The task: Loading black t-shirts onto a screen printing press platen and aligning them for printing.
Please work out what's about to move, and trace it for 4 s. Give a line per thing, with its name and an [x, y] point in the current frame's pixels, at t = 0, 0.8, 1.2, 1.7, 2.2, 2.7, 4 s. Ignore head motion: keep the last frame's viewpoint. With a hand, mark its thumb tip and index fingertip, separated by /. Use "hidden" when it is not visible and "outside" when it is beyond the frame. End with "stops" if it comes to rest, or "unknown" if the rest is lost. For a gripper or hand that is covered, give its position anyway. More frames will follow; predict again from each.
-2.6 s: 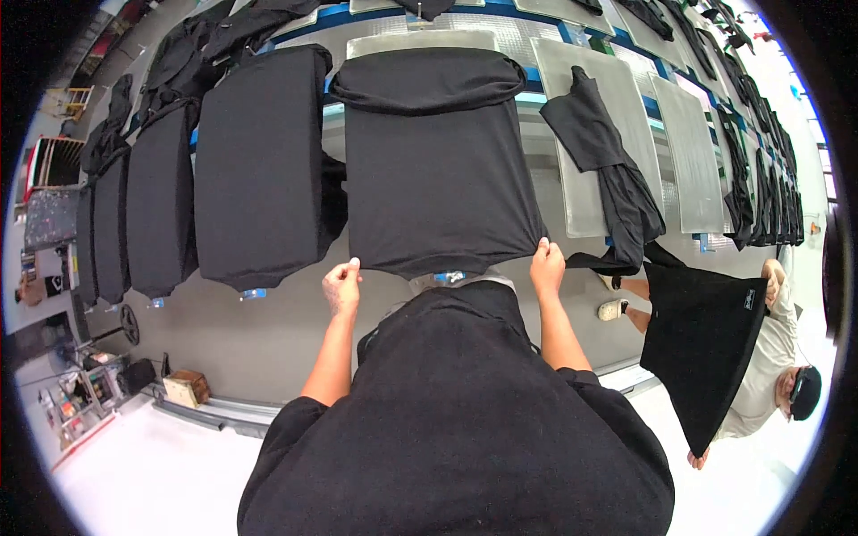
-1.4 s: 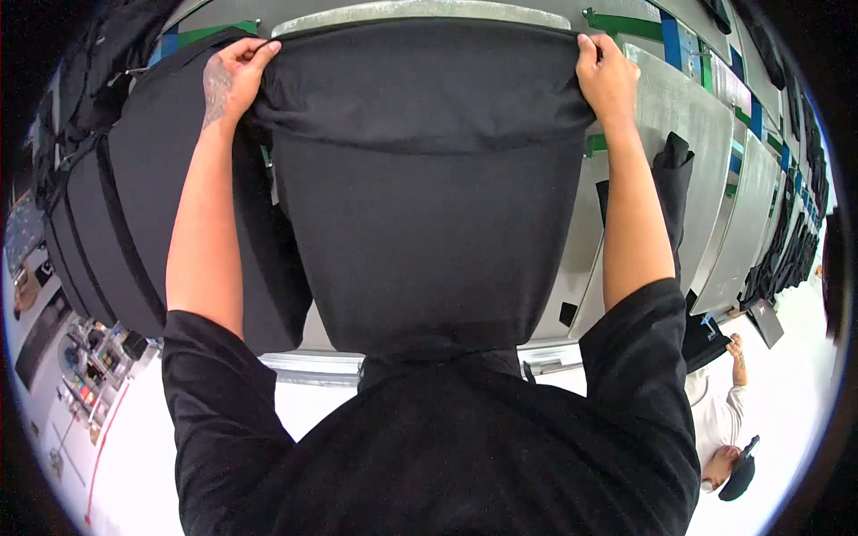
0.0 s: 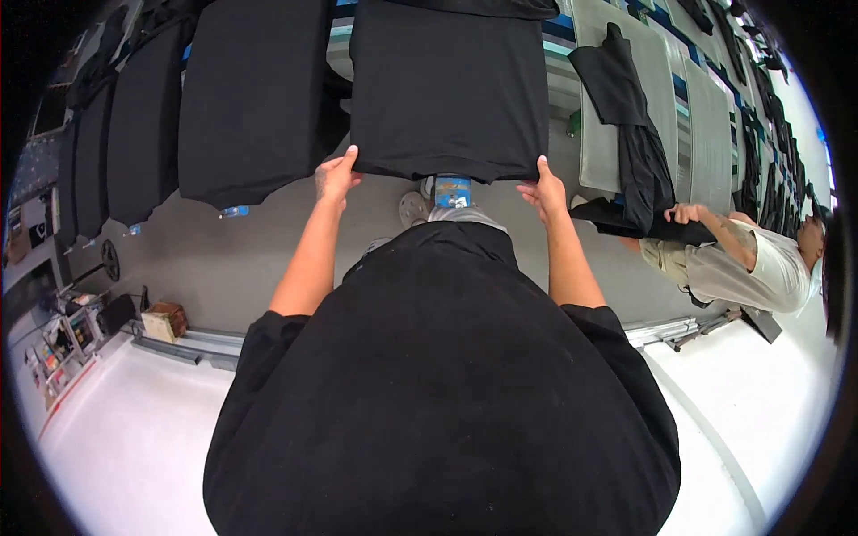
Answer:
left hand: [353, 147]/[355, 160] [346, 168]/[348, 167] [346, 171]/[349, 171] [336, 150]/[330, 146] [372, 121]/[369, 117] [359, 117]/[361, 112] [324, 89]/[329, 96]
right hand: [542, 159]/[529, 174] [560, 174]/[547, 167] [547, 175]/[534, 175] [552, 159]/[557, 158] [529, 109]/[522, 115] [531, 100]/[508, 106] [516, 94]/[500, 101]

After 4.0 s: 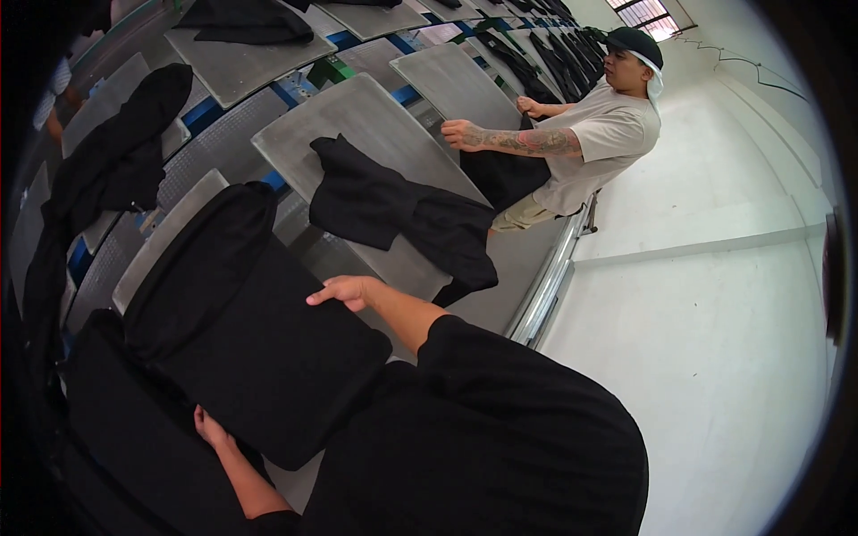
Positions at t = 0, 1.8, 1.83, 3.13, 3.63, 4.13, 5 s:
black t-shirt: [255, 328] [240, 305] [236, 305] [243, 311] stops
left hand: [197, 403]/[203, 398] [118, 275]/[114, 280] [117, 271]/[109, 272] [332, 438]/[307, 428] [339, 414]/[334, 409] [299, 398]/[296, 398] [307, 430]/[290, 428]
right hand: [309, 301]/[304, 308] [220, 158]/[216, 149] [217, 158]/[211, 148] [365, 407]/[342, 399] [412, 377]/[404, 360] [500, 334]/[496, 335] [500, 215]/[497, 213]

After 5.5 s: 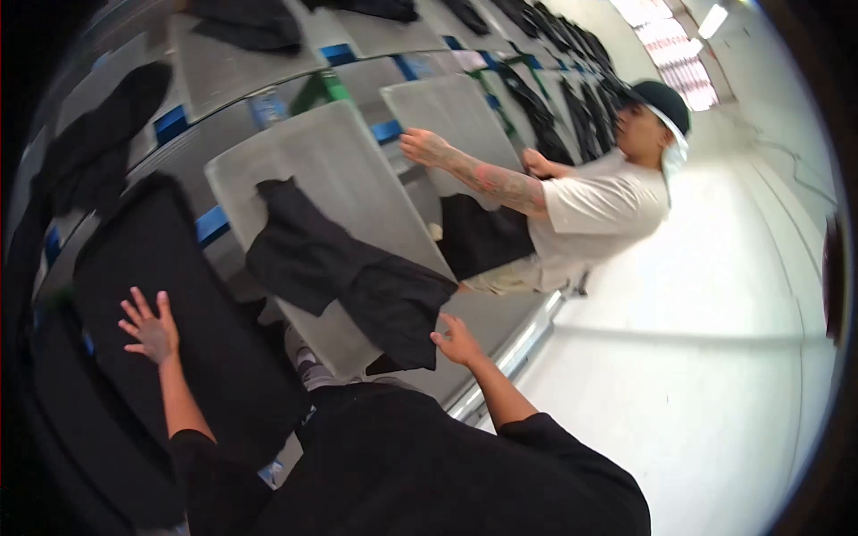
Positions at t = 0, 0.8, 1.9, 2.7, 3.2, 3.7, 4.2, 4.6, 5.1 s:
black t-shirt: [351, 275] [346, 278] [430, 300] [419, 303] [413, 303] [437, 301] [446, 321] [456, 411] [446, 522]
left hand: [160, 299]/[133, 290] [121, 360]/[103, 349] [429, 420]/[419, 411] [627, 476]/[620, 473] [610, 467]/[604, 460] [481, 367]/[463, 349] [521, 383]/[492, 363] [541, 503]/[534, 518] outside
right hand: [433, 335]/[441, 314] [430, 330]/[424, 342] [517, 328]/[507, 332] [492, 324]/[486, 329] [493, 323]/[492, 335] [511, 331]/[516, 329] [541, 380]/[546, 381] [528, 420]/[536, 415] [518, 490]/[533, 478]

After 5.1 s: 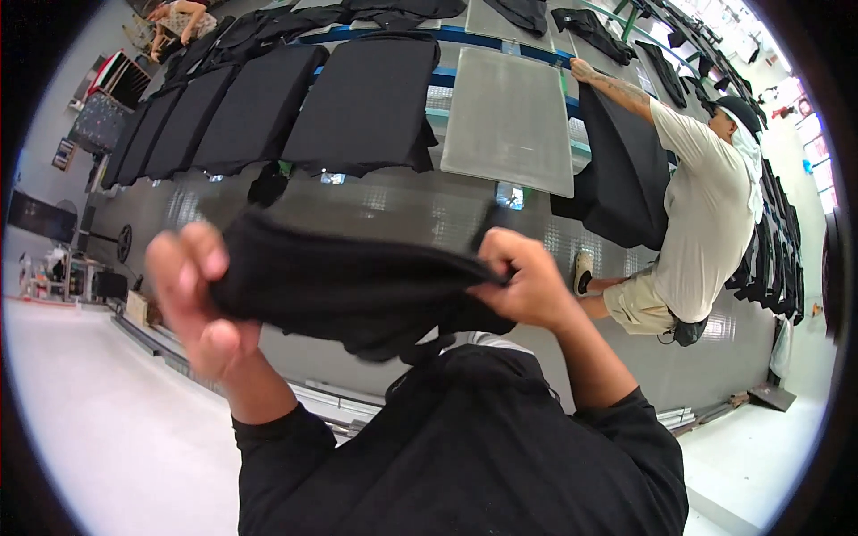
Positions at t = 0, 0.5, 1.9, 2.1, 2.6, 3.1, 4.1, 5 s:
black t-shirt: [362, 288] [474, 272] [509, 246] [498, 241] [500, 219] [515, 180] [508, 125] [510, 136]
left hand: [222, 330]/[187, 274] [344, 216]/[321, 180] [415, 227]/[410, 217] [397, 228]/[403, 222] [405, 196]/[416, 197] [420, 147]/[429, 150] [451, 33]/[456, 36] [458, 52]/[454, 54]
right hand: [470, 290]/[502, 268] [588, 243]/[599, 231] [598, 293]/[596, 290] [588, 274]/[585, 270] [597, 243]/[591, 241] [607, 191]/[603, 187] [525, 134]/[536, 137] [566, 75]/[566, 77]

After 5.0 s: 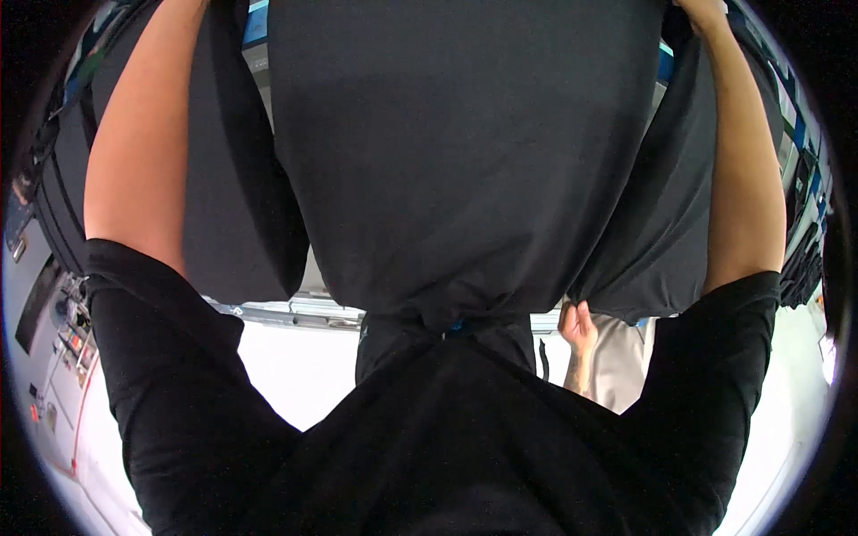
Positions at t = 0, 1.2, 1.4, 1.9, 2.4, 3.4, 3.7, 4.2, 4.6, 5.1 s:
black t-shirt: [456, 147] [449, 182] [446, 203] [445, 194] [450, 191] [444, 215] [446, 194] [450, 162] [447, 180] [452, 167]
left hand: outside [321, 251]/[339, 247] [309, 250]/[318, 248] [321, 248]/[328, 238] [316, 250]/[322, 242] [320, 255]/[328, 250] [323, 249]/[335, 239] [319, 241]/[332, 238] [326, 222]/[313, 199] [330, 214]/[338, 201]
right hand: outside [568, 277]/[542, 261] [580, 274]/[560, 270] [558, 265]/[540, 255] [566, 263]/[555, 250] [568, 271]/[553, 275] [559, 264]/[545, 260] [554, 252]/[548, 255] [568, 230]/[572, 222] [555, 235]/[549, 213]

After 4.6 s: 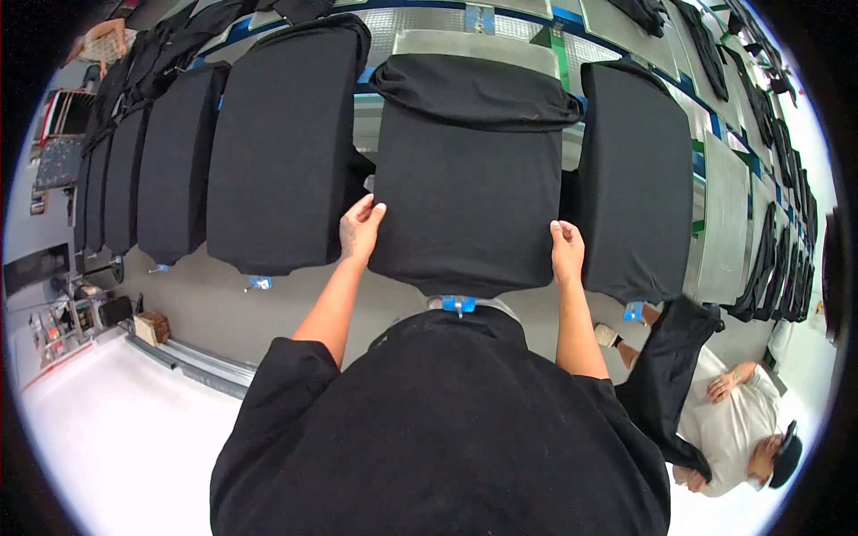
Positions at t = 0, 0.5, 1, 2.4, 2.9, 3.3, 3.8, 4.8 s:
black t-shirt: [469, 181] [475, 190] [483, 200] [469, 208] [462, 183] stops
left hand: [382, 205]/[373, 194] [387, 199]/[392, 197] [383, 171]/[400, 181] [389, 99]/[388, 90] [392, 40]/[389, 35] [389, 43]/[389, 42] [481, 99]/[481, 66] [458, 274]/[462, 239]
right hand: [556, 225]/[558, 224] [545, 216]/[539, 211] [553, 202]/[539, 203] [568, 119]/[574, 111] [570, 68]/[571, 65] [556, 62]/[556, 66] [491, 93]/[496, 71] [470, 251]/[471, 223]

